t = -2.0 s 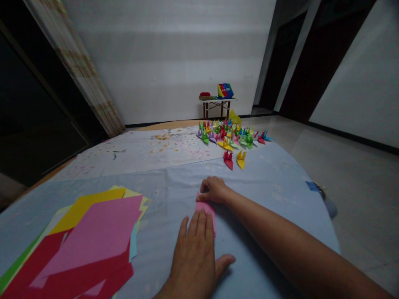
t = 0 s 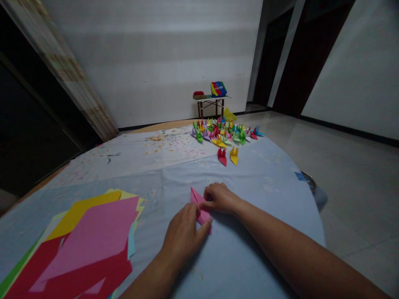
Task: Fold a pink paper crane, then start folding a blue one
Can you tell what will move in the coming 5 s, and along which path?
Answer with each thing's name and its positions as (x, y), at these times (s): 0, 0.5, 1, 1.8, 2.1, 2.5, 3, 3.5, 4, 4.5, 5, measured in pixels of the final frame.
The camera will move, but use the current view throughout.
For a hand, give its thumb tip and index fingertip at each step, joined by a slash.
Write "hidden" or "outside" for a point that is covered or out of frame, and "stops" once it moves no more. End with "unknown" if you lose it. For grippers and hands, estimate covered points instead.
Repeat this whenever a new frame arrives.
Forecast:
partly folded pink paper crane: (201, 210) (200, 208) (200, 208) (195, 205) (194, 204) (191, 202) (187, 206) (189, 199) (187, 200) (191, 201) (191, 202)
left hand: (208, 219)/(203, 218) (211, 226)/(208, 222) (209, 226)/(208, 222) (196, 197)/(197, 192) (192, 198)/(194, 191) (188, 197)/(187, 191) (191, 201)/(191, 194) (192, 205)/(192, 193) (184, 200)/(182, 186) (185, 202)/(187, 191) (185, 196)/(190, 190)
right hand: (201, 206)/(206, 202) (202, 206)/(206, 201) (201, 206)/(206, 201) (197, 200)/(196, 199) (199, 198)/(197, 197) (196, 207)/(197, 197) (199, 206)/(191, 201) (200, 195)/(198, 195) (200, 206)/(194, 200) (200, 205)/(198, 206) (198, 204)/(199, 205)

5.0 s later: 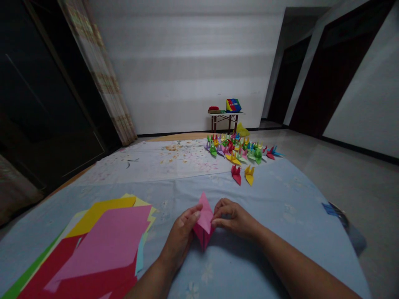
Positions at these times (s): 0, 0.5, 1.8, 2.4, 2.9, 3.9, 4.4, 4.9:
partly folded pink paper crane: (204, 220) (204, 217) (203, 219) (205, 220) (207, 223) (208, 226) (216, 231) (204, 222)
left hand: (200, 213)/(204, 206) (206, 224)/(202, 206) (202, 225)/(202, 208) (202, 220)/(202, 207) (207, 225)/(209, 210) (204, 214)/(209, 214) (213, 220)/(218, 219) (202, 216)/(202, 208)
right hand: (212, 224)/(213, 225) (215, 217)/(212, 217) (213, 222)/(204, 217) (214, 219)/(210, 220) (217, 218)/(210, 218) (213, 215)/(206, 211) (215, 211)/(212, 214) (217, 202)/(213, 212)

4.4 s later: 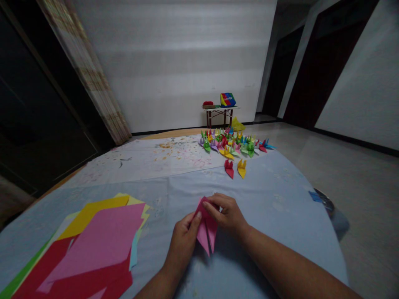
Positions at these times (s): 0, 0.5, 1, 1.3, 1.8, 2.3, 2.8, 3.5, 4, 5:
partly folded pink paper crane: (206, 224) (196, 216) (191, 216) (191, 218) (191, 218) (197, 222) (197, 223) (200, 225) (202, 226) (204, 229)
left hand: (203, 214)/(209, 213) (194, 211)/(194, 203) (197, 214)/(192, 207) (199, 216)/(191, 208) (198, 212)/(195, 208) (200, 215)/(201, 207) (207, 223)/(204, 209) (209, 228)/(206, 212) (209, 231)/(209, 215) (210, 233)/(210, 216)
right hand: (205, 205)/(203, 208) (208, 196)/(205, 206) (202, 209)/(197, 212) (201, 212)/(196, 212) (201, 214)/(195, 212) (201, 214)/(200, 213) (202, 215)/(204, 214) (204, 209)/(207, 211) (206, 207)/(209, 209) (208, 206)/(211, 205)

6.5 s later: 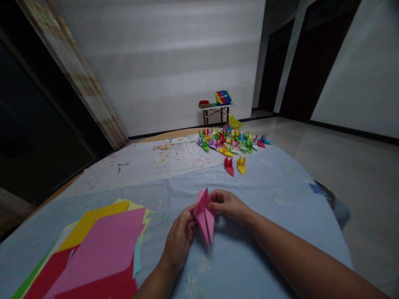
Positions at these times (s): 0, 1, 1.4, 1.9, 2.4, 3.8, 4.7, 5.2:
partly folded pink paper crane: (205, 216) (205, 223) stops
left hand: (193, 210)/(202, 202) (202, 217)/(200, 208) (197, 223)/(196, 219) (203, 227)/(206, 225) (207, 231)/(209, 225) (207, 232)/(209, 223) (211, 248)/(208, 230) (202, 230)/(205, 225)
right hand: (207, 207)/(209, 203) (206, 217)/(207, 211) (208, 220)/(204, 213) (208, 219)/(210, 213) (208, 213)/(203, 213) (199, 204)/(200, 201) stops

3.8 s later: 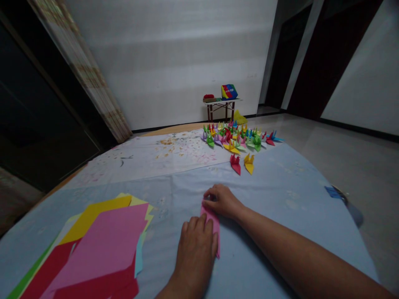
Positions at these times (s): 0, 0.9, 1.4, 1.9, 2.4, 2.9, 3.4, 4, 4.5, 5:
left hand: (213, 233)/(214, 223) (217, 250)/(213, 230) (208, 231)/(211, 225) (216, 237)/(211, 224) (216, 237)/(210, 225) (217, 237)/(211, 223) (230, 257)/(210, 230) (243, 292)/(223, 271) (215, 240)/(212, 222) (217, 242)/(214, 222)
right hand: (203, 202)/(205, 199) (204, 205)/(206, 199) (204, 205)/(206, 200) (201, 211)/(205, 200) (201, 202)/(205, 198) (205, 193)/(209, 196) (205, 212)/(210, 203) (205, 212)/(210, 204) (208, 207)/(209, 206) (208, 208)/(209, 206)

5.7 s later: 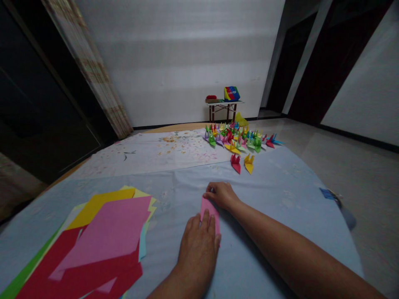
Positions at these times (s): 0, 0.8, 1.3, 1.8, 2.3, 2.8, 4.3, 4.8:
partly folded pink paper crane: (210, 215) (210, 215) (211, 217) (209, 216) (209, 214) (209, 214) (212, 207) (206, 211)
left hand: (218, 233)/(215, 215) (218, 233)/(213, 217) (225, 240)/(217, 216) (244, 273)/(223, 237) (243, 276)/(222, 237) (230, 255)/(220, 236) (227, 246)/(221, 241) (221, 234)/(219, 234)
right hand: (204, 195)/(207, 194) (201, 197)/(207, 195) (207, 205)/(214, 202) (207, 206)/(213, 201) (213, 211)/(218, 201) (210, 195)/(207, 186) (226, 213)/(220, 192) (219, 216)/(214, 209)

